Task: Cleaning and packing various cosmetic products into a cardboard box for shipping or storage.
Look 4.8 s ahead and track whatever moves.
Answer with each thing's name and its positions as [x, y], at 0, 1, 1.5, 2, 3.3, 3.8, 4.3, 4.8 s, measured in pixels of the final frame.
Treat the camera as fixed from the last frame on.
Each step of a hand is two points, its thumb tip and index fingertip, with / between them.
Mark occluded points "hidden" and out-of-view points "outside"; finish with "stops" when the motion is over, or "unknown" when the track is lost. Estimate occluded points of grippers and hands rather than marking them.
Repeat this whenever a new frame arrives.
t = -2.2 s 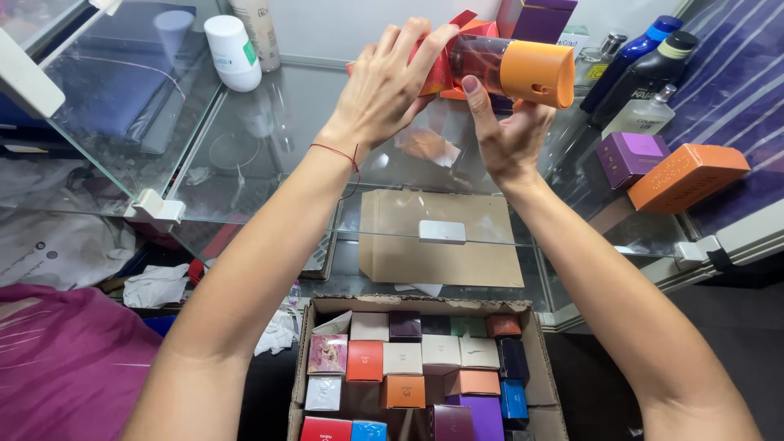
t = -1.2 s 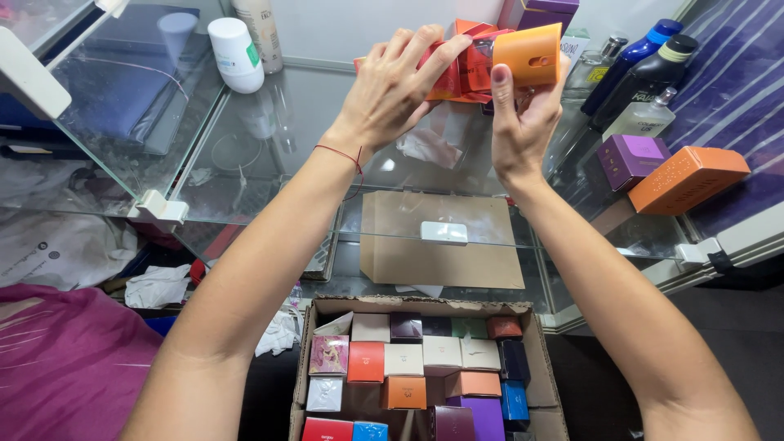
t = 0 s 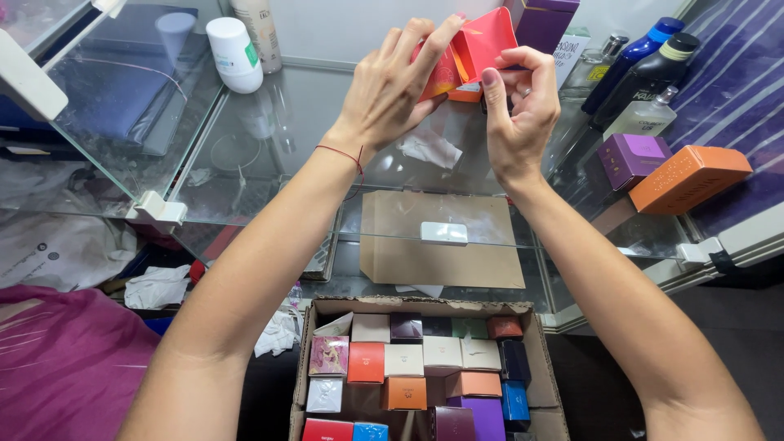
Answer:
red and yellow Humor perfume box: [443, 65] [445, 71] [446, 70] [410, 50] [425, 70] [441, 80] [408, 53] [417, 63]
white cleaning wipe: [430, 148] [430, 148] [430, 148] [419, 146] [453, 66] [432, 61] [398, 99] [402, 101]
left hand: [438, 86]/[455, 19] [466, 94]/[455, 31] [471, 93]/[457, 28] [431, 60]/[392, 3] [460, 95]/[443, 28] [415, 34]/[431, 13] [390, 25]/[389, 18] [387, 26]/[432, 52]
right hand: [488, 69]/[503, 58] [479, 74]/[474, 60] [459, 88]/[464, 59] [402, 170]/[410, 141] [464, 89]/[454, 70] [465, 95]/[433, 65] [453, 122]/[397, 103] [442, 120]/[408, 100]

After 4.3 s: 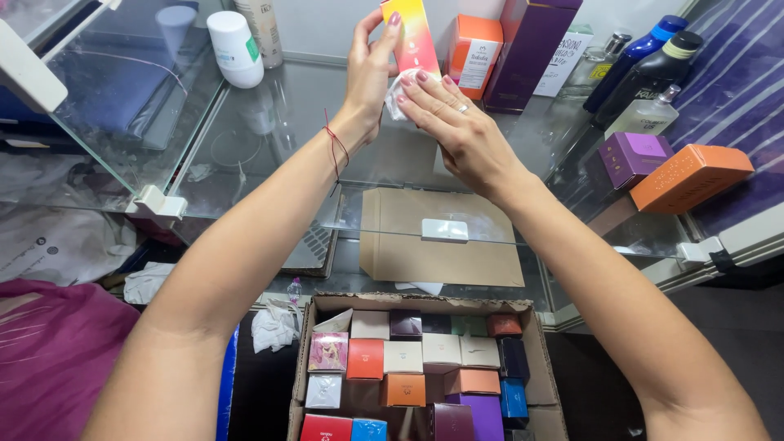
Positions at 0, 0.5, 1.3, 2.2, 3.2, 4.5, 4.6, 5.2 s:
red and yellow Humor perfume box: [413, 49] [421, 59] [424, 67] [449, 89] [463, 58] [443, 73] [451, 74] [438, 80]
white cleaning wipe: [402, 96] [407, 97] [465, 56] [517, 47] [448, 137] [465, 146] [464, 142] [466, 132]
left hand: [395, 21]/[393, 14] [392, 21]/[437, 48] [406, 9]/[467, 30] [470, 81]/[447, 62] [475, 92]/[451, 19] [438, 46]/[455, 41] [438, 53]/[457, 66] [456, 75]/[446, 39]
right hand: [457, 119]/[401, 100] [446, 117]/[412, 97] [498, 89]/[481, 54] [534, 61]/[546, 16] [468, 67]/[417, 84] [456, 111]/[434, 98] [453, 106]/[442, 88] [450, 99]/[459, 100]

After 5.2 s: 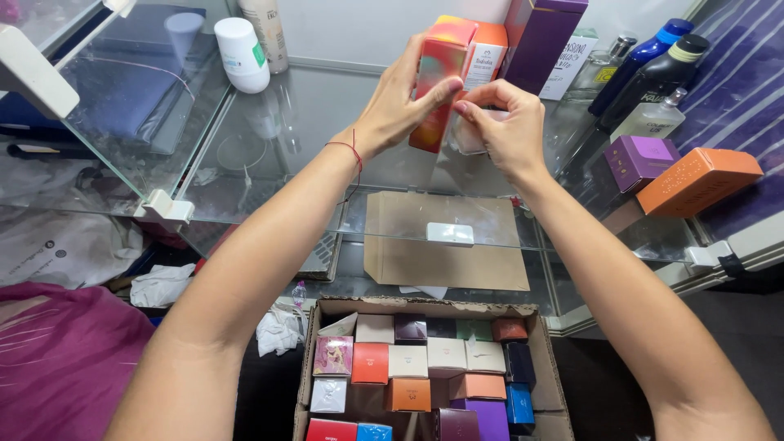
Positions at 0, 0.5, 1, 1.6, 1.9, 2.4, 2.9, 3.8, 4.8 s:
red and yellow Humor perfume box: [441, 83] [389, 40] [414, 41] [426, 33] stops
white cleaning wipe: [469, 135] [459, 143] [459, 145] [461, 146] [462, 146] [461, 146] [464, 141] [478, 166] [491, 167]
left hand: [458, 78]/[449, 43] [428, 73]/[355, 23] [440, 104]/[387, 65] [427, 87]/[394, 67] [428, 87]/[396, 68] [425, 82]/[398, 66] [392, 87]/[379, 54] [435, 145]/[426, 147] [438, 147]/[433, 148]
right hand: [453, 102]/[462, 103] [443, 118]/[448, 117] [444, 121]/[447, 121] [444, 122]/[446, 124] [445, 123]/[448, 125] [445, 122]/[447, 123] [451, 115]/[455, 115] [480, 147]/[476, 137] [496, 134]/[503, 120]

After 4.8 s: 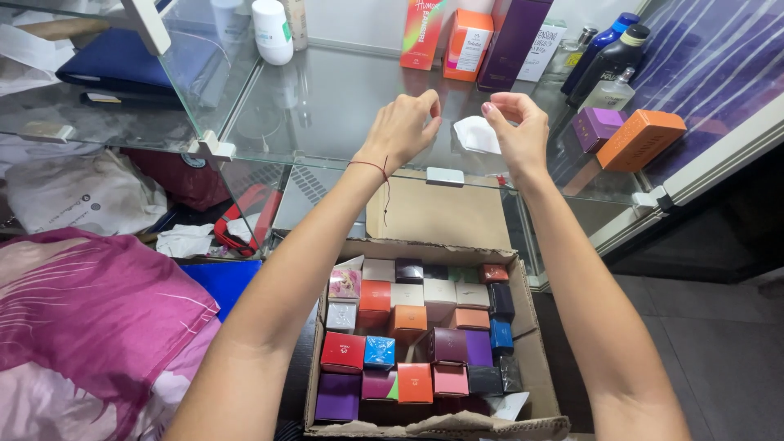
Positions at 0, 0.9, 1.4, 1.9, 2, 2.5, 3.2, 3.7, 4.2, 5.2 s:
slim orange carton: [409, 321] [407, 320] [453, 238] [441, 77] [427, 72] [417, 71] [412, 63] [412, 68] [412, 70] [411, 63]
left hand: [436, 119]/[432, 119] [430, 112]/[426, 113] [445, 91]/[433, 92] [476, 117]/[475, 49] [476, 100]/[469, 45] [444, 103]/[456, 56] [439, 90]/[450, 44] [442, 80]/[452, 67] [436, 91]/[462, 50] [440, 71]/[464, 54]
right hand: [485, 108]/[491, 97] [411, 343]/[401, 309] [493, 247]/[480, 195] [474, 78]/[472, 68] [462, 72]/[460, 64] [460, 71]/[445, 63] [469, 62]/[453, 60] [481, 70]/[468, 66] [472, 63]/[466, 77] [449, 89]/[448, 75]

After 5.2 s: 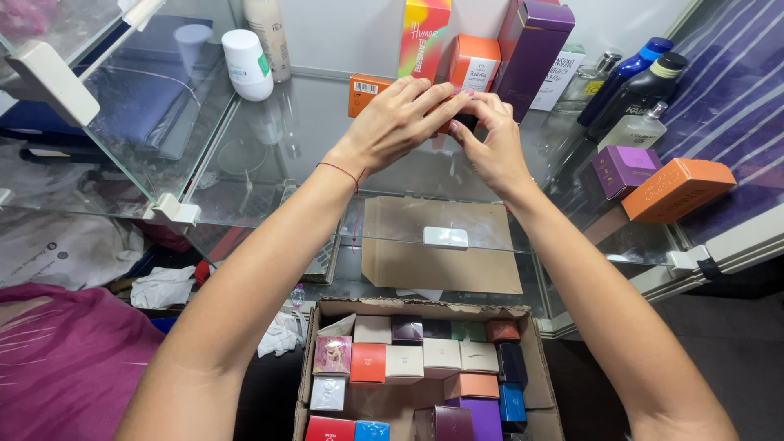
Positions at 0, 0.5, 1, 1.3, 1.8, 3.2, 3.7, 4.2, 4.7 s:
white cleaning wipe: [486, 173] [486, 173] [486, 173] [486, 173] [493, 175] [393, 135] [432, 94] [406, 108] [394, 133]
slim orange carton: [404, 102] [393, 99] [343, 109] [336, 103] stops
orange tube with black cap: hidden [477, 88] [490, 96] [457, 114] [423, 99] [423, 96] [421, 120] [436, 92] [428, 91]
left hand: [438, 106]/[465, 89] [417, 114]/[445, 62] [417, 110]/[397, 67] [459, 153]/[463, 82] [447, 112]/[426, 73] [380, 50]/[449, 84] [389, 52]/[458, 78] [381, 51]/[446, 80] [366, 43]/[453, 81]
right hand: [449, 124]/[447, 109] [528, 86]/[517, 79] [559, 83]/[544, 76] [499, 90]/[487, 91] [469, 191]/[472, 158] [431, 151]/[392, 142] [424, 131]/[430, 83] [403, 164]/[399, 119] [429, 143]/[393, 139]

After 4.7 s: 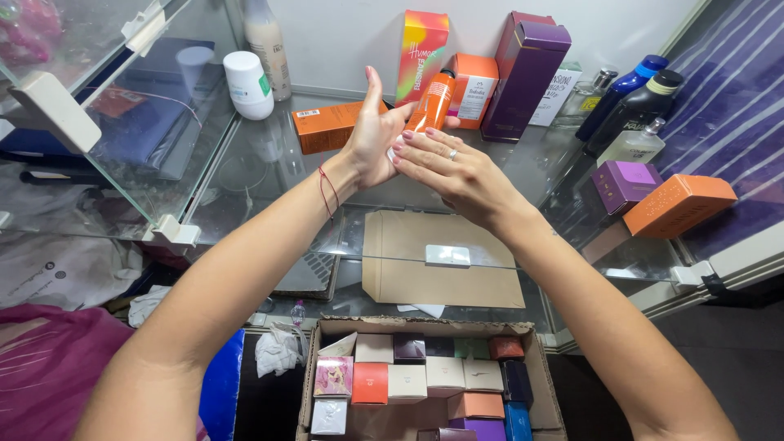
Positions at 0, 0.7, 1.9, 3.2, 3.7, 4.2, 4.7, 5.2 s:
white cleaning wipe: [396, 153] [399, 154] [438, 126] [462, 110] [403, 174] [446, 126] [408, 134] [436, 139]
orange tube with black cap: [429, 111] [450, 115] [435, 132] [435, 152] [436, 120] [423, 150] [434, 107] [417, 114]
left hand: [367, 66]/[454, 101] [383, 71]/[468, 111] [434, 103]/[435, 133] [419, 89]/[468, 121] [384, 69]/[460, 111] [395, 74]/[467, 122] [371, 59]/[459, 106] [418, 81]/[440, 96]
right hand: [430, 162]/[394, 158] [421, 164]/[396, 155] [461, 133]/[437, 119] [474, 121]/[458, 95] [418, 178]/[389, 163] [467, 140]/[442, 113] [423, 164]/[390, 149] [449, 139]/[428, 119]

